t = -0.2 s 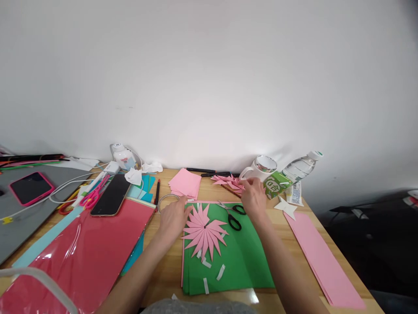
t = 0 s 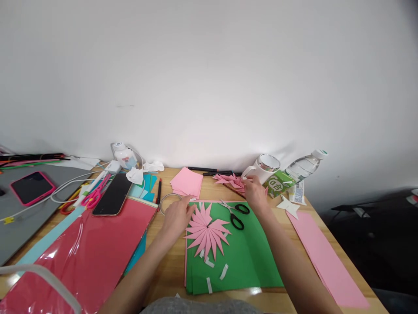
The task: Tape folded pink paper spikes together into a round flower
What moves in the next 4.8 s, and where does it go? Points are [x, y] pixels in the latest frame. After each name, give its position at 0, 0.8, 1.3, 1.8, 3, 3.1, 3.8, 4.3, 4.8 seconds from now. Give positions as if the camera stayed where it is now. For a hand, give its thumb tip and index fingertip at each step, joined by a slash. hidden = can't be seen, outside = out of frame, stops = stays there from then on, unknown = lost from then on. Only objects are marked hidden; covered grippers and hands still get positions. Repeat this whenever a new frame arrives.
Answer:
white tape roll: [170, 204] [175, 196] [184, 207] [188, 224] [207, 238] [207, 237] [193, 217] [205, 227] [207, 231]
black-handled scissors: [234, 212] [235, 213] [252, 227] [244, 290] [232, 228] [232, 226] [206, 267] [210, 264] [210, 263]
left hand: [193, 207]/[193, 198] [175, 205]/[173, 208] [173, 197]/[186, 215] [188, 220]/[187, 242] [207, 251]/[201, 240] [206, 250]/[197, 243] [194, 232]/[190, 223] [201, 249]/[201, 235] [200, 253]/[203, 237]
right hand: [248, 185]/[240, 182] [239, 210]/[236, 207] [262, 236]/[254, 220] outside/[231, 291] [221, 229]/[225, 222] [222, 226]/[225, 220] [213, 291]/[193, 273] [216, 291]/[195, 267] [216, 292]/[195, 268]

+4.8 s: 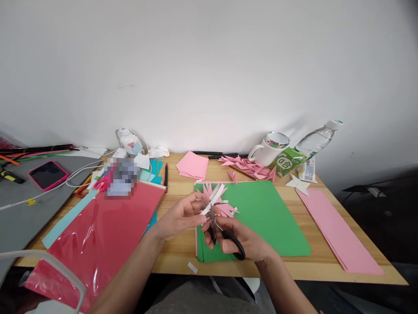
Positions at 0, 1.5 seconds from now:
left hand: [208, 219]/[210, 207] [211, 221]/[205, 224]

